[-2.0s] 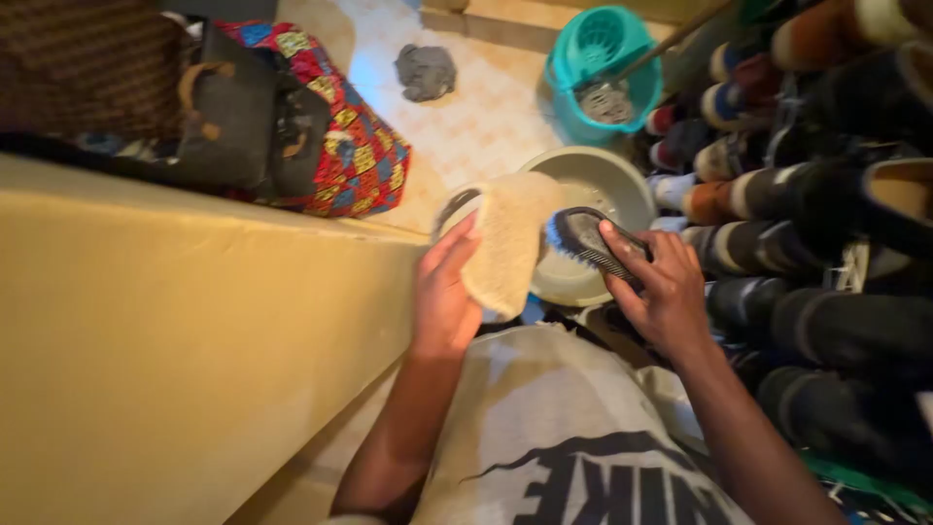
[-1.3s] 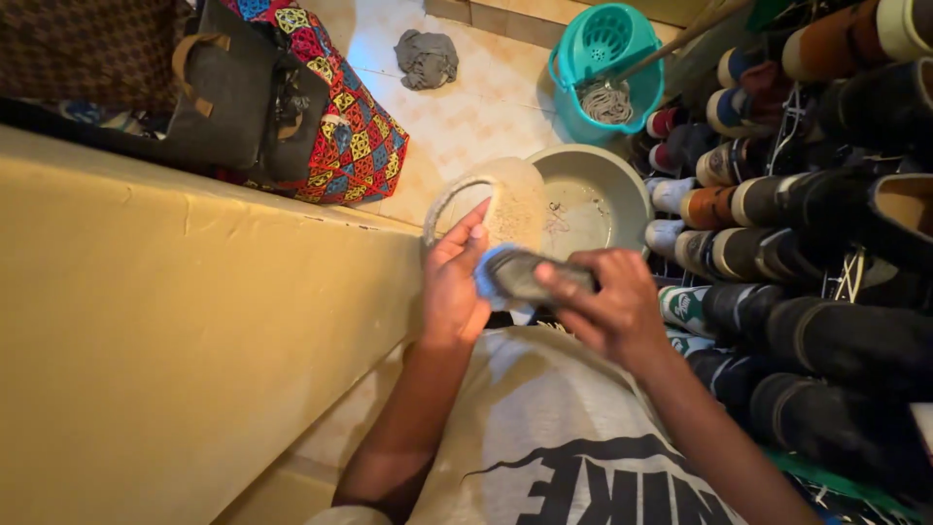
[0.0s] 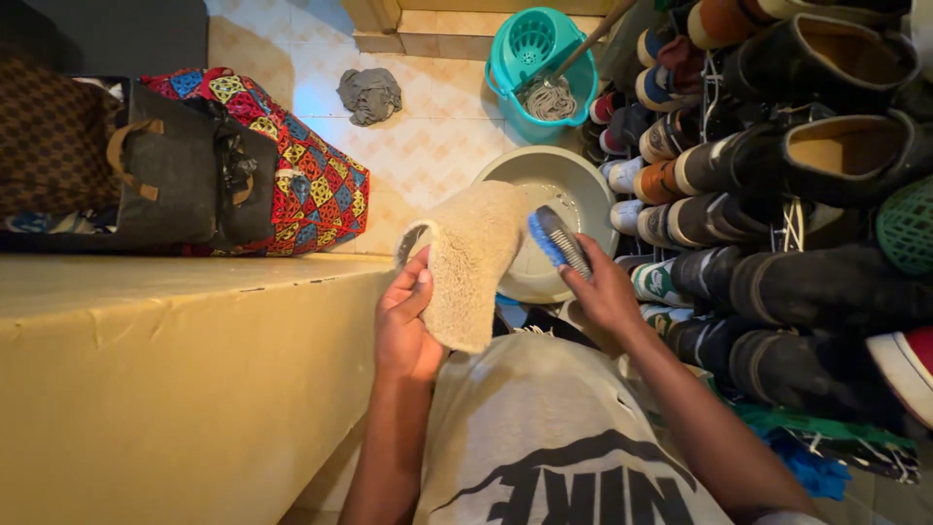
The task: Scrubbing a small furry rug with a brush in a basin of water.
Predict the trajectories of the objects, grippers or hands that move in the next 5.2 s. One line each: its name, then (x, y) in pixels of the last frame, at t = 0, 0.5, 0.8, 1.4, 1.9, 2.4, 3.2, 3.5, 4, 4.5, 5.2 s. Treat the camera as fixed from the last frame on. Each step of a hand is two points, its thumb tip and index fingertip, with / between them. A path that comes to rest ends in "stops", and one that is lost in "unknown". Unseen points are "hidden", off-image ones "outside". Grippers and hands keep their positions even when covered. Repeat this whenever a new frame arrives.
small beige furry rug: (469, 260) (475, 270) (471, 260) (475, 291) (485, 289) (496, 272) (469, 216) (463, 259) (464, 264) (474, 323) (471, 292)
scrub brush with blue bristles: (558, 244) (552, 244) (545, 250) (509, 265) (522, 245) (560, 230) (455, 313) (552, 256) (524, 266) (480, 263) (498, 263)
left hand: (430, 274)/(438, 247) (391, 245)/(460, 218) (436, 246)/(475, 228) (436, 257)/(473, 242) (443, 256)/(479, 244) (440, 259)/(481, 243) (430, 262)/(451, 258) (406, 260)/(436, 233) (409, 258)/(445, 235) (462, 288)/(468, 271) (436, 260)/(461, 249)
right hand: (563, 272)/(576, 237) (553, 259)/(558, 228) (549, 267)/(558, 210) (515, 297)/(514, 237) (522, 273)/(532, 209) (563, 261)/(571, 203) (482, 309)/(464, 251) (563, 280)/(569, 239) (540, 289)/(536, 245) (479, 294)/(500, 221) (499, 287)/(505, 225)

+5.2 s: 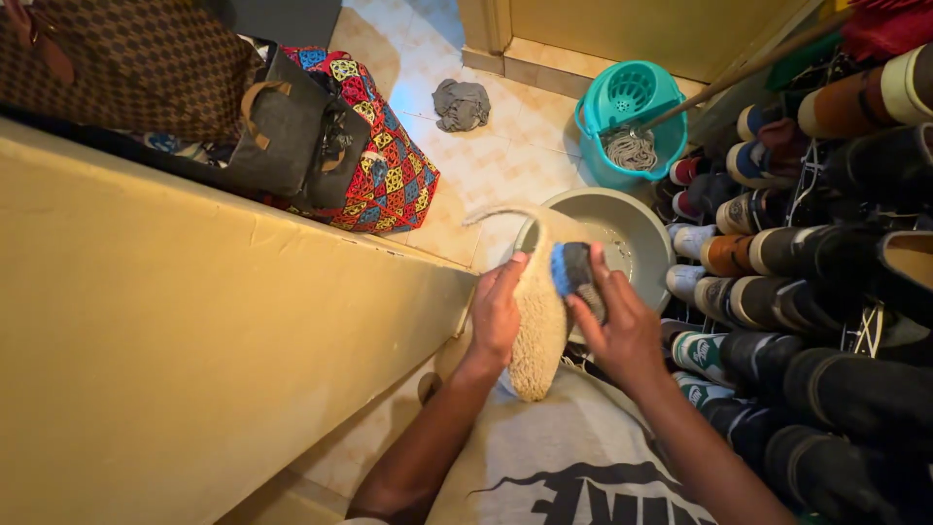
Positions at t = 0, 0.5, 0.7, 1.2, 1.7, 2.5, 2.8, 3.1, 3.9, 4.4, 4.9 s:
small beige furry rug: (538, 299) (536, 317) (551, 286) (552, 282) (550, 335) (562, 285) (545, 301) (540, 279) (548, 280) (571, 264) (575, 245)
scrub brush with blue bristles: (577, 277) (566, 267) (625, 267) (600, 268) (586, 296) (607, 271) (596, 253) (584, 287) (622, 287) (598, 301) (600, 287)
left hand: (514, 260)/(539, 257) (516, 265)/(536, 250) (514, 258)/(543, 238) (520, 259)/(545, 230) (536, 263)/(570, 243) (526, 263)/(556, 227) (530, 267)/(560, 229) (494, 252)/(536, 221) (493, 245)/(539, 218) (511, 243)/(570, 213) (529, 245)/(571, 211)
right hand: (571, 301)/(596, 243) (549, 306)/(569, 238) (624, 287)/(643, 241) (584, 301)/(605, 254) (586, 329)/(584, 270) (609, 294)/(625, 253) (597, 265)/(634, 201) (580, 308)/(598, 263) (610, 311)/(634, 269) (591, 320)/(609, 283) (589, 319)/(624, 266)

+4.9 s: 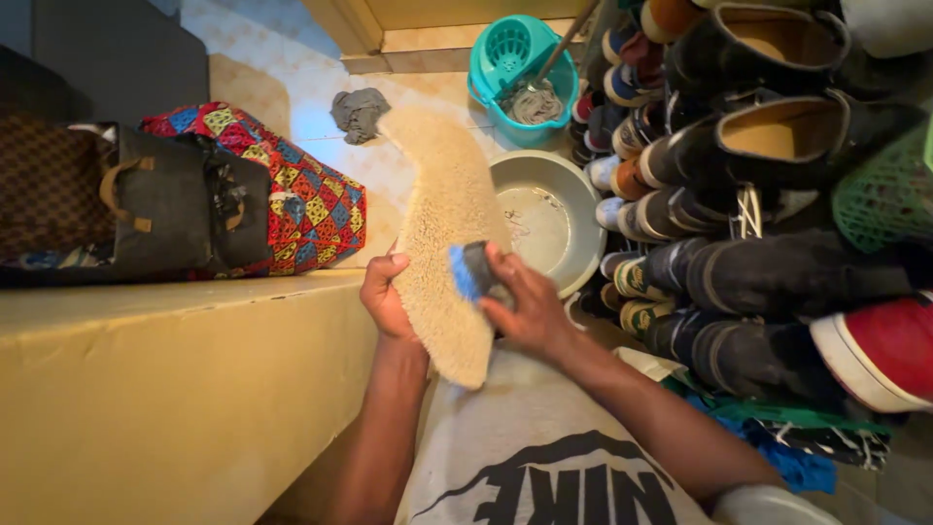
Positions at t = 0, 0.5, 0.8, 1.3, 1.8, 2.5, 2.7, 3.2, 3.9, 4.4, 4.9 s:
small beige furry rug: (442, 241) (439, 238) (434, 273) (433, 265) (432, 278) (449, 276) (461, 298) (447, 253) (450, 248) (435, 249) (425, 235)
scrub brush with blue bristles: (478, 273) (415, 304) (506, 262) (487, 260) (474, 269) (492, 233) (490, 236) (496, 246) (538, 216) (524, 230) (533, 228)
left hand: (393, 258)/(430, 208) (384, 237)/(422, 208) (370, 240)/(412, 206) (380, 244)/(415, 220) (401, 255)/(431, 212) (433, 272)/(448, 211) (461, 269)/(439, 222) (424, 250)/(451, 229) (442, 266)/(439, 212) (409, 265)/(428, 215) (398, 264)/(423, 222)
right hand: (480, 305)/(491, 246) (430, 338)/(421, 269) (513, 288)/(516, 236) (495, 289)/(496, 234) (475, 295)/(483, 229) (474, 250)/(481, 209) (473, 256)/(481, 212) (483, 258)/(483, 227) (533, 232)/(553, 169) (531, 261)/(530, 202) (540, 256)/(544, 206)

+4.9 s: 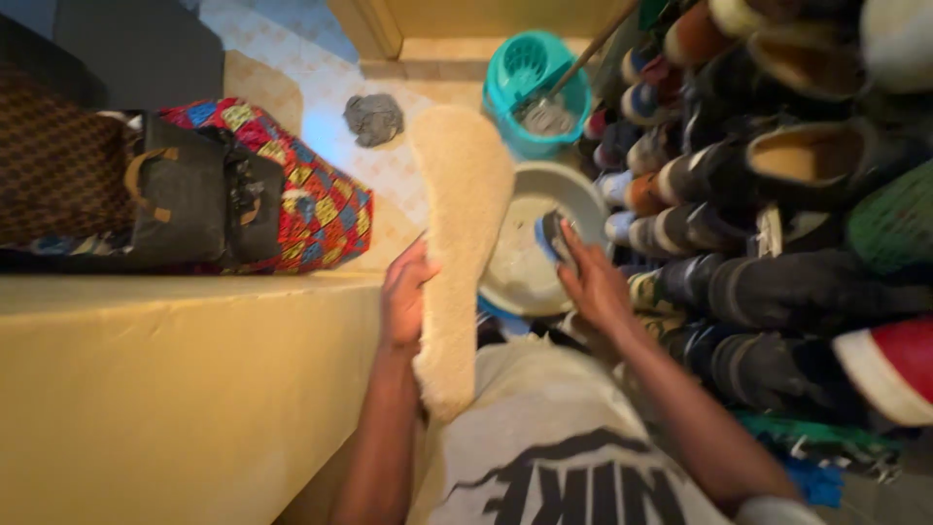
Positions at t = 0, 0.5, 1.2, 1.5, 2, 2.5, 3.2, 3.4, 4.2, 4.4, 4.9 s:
small beige furry rug: (459, 241) (463, 252) (450, 250) (458, 219) (459, 280) (452, 255) (426, 232) (437, 249) (464, 253) (471, 298) (450, 264)
scrub brush with blue bristles: (555, 244) (515, 252) (536, 261) (460, 273) (481, 251) (505, 256) (461, 262) (479, 260) (516, 254) (485, 258) (506, 255)
left hand: (432, 266)/(457, 228) (430, 267)/(453, 232) (416, 267)/(445, 227) (436, 263)/(456, 241) (454, 267)/(466, 232) (437, 261)/(453, 219) (401, 251)/(429, 217) (405, 255)/(432, 221) (454, 264)/(465, 236) (466, 271)/(482, 244) (432, 275)/(454, 234)
right hand: (560, 271)/(567, 223) (520, 282)/(526, 226) (536, 284)/(548, 238) (471, 307)/(470, 239) (484, 285)/(487, 213) (497, 279)/(519, 212) (468, 299)/(480, 230) (480, 285)/(493, 233) (519, 283)/(527, 231) (485, 285)/(499, 218) (505, 275)/(520, 215)

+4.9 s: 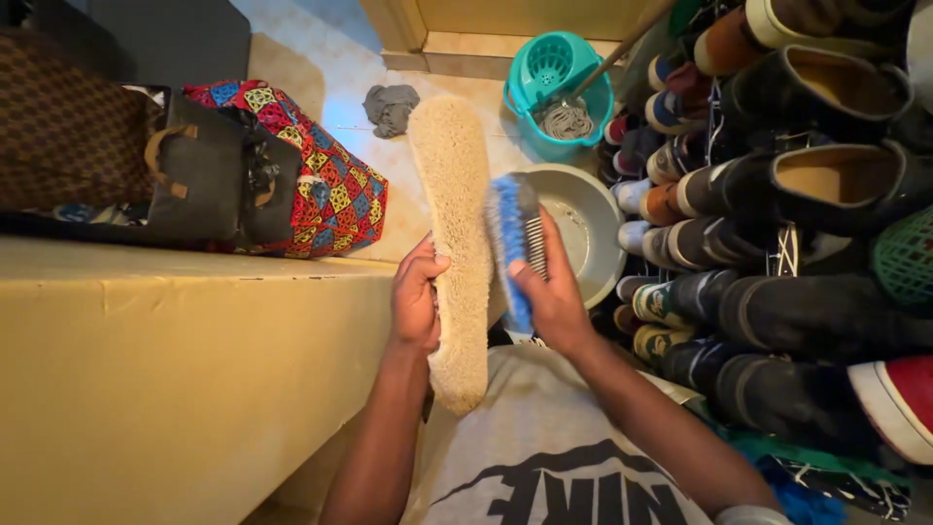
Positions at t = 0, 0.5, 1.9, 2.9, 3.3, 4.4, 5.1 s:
small beige furry rug: (459, 251) (442, 242) (525, 232) (509, 290) (520, 258) (515, 245) (510, 304)
scrub brush with blue bristles: (518, 245) (524, 249) (560, 223) (530, 229) (587, 258) (581, 160) (535, 241)
left hand: (441, 261)/(466, 221) (404, 251)/(438, 217) (516, 246)/(531, 196) (506, 271)/(525, 215) (486, 285)/(515, 216) (504, 281)/(502, 210) (513, 294)/(511, 233)
right hand: (515, 266)/(534, 204) (521, 258)/(538, 220) (556, 258)/(589, 196) (532, 258)/(559, 190) (574, 262)/(593, 238) (570, 196)/(599, 135) (533, 267)/(558, 203)

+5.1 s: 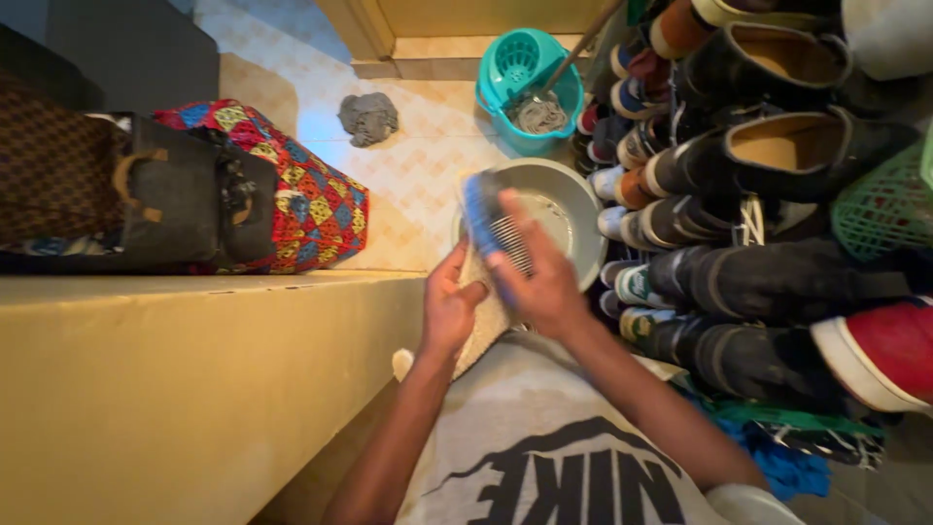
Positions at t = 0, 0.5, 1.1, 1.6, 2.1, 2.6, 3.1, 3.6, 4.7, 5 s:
small beige furry rug: (481, 299) (462, 271) (445, 255) (437, 260) (453, 272) (449, 264) (421, 257) (439, 249) (436, 249) (429, 221)
scrub brush with blue bristles: (494, 233) (481, 234) (446, 263) (485, 235) (509, 234) (530, 241) (512, 235) (534, 217) (502, 225) (437, 270)
left hand: (483, 288)/(476, 229) (471, 267)/(471, 218) (427, 266)/(432, 234) (433, 284)/(429, 229) (435, 297)/(442, 242) (432, 285)/(429, 235) (412, 280)/(405, 239) (420, 257)/(424, 233) (402, 251)/(418, 236) (408, 258)/(425, 240)
right hand: (496, 260)/(512, 194) (484, 263)/(499, 194) (461, 299)/(465, 233) (481, 265)/(503, 197) (508, 254)/(520, 201) (525, 261)/(543, 210) (517, 266)/(525, 217) (533, 246)/(549, 198) (511, 260)/(506, 210) (458, 303)/(450, 251)

